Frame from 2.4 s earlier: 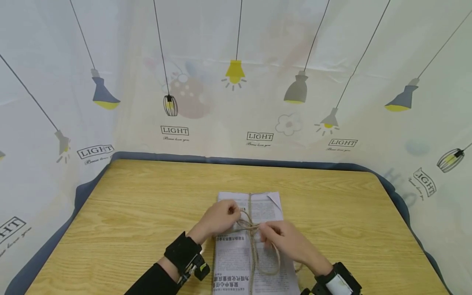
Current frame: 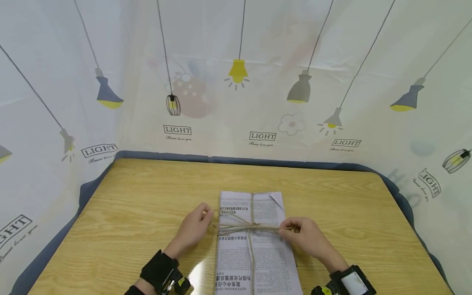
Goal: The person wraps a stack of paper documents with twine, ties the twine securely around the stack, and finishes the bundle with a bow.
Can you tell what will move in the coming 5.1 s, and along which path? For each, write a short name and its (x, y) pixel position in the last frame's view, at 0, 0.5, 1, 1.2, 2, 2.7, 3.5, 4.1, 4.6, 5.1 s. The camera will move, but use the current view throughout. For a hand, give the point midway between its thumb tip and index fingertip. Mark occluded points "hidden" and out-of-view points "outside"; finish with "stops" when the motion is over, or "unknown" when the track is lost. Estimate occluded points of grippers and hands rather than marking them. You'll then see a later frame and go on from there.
left hand: (215, 211) (211, 211) (209, 214) (208, 214) (201, 217) (203, 214) (204, 213) stops
right hand: (277, 226) (280, 226) (277, 226) (277, 226) (283, 223) (287, 208) (282, 211) (281, 213) (284, 214) (290, 212)

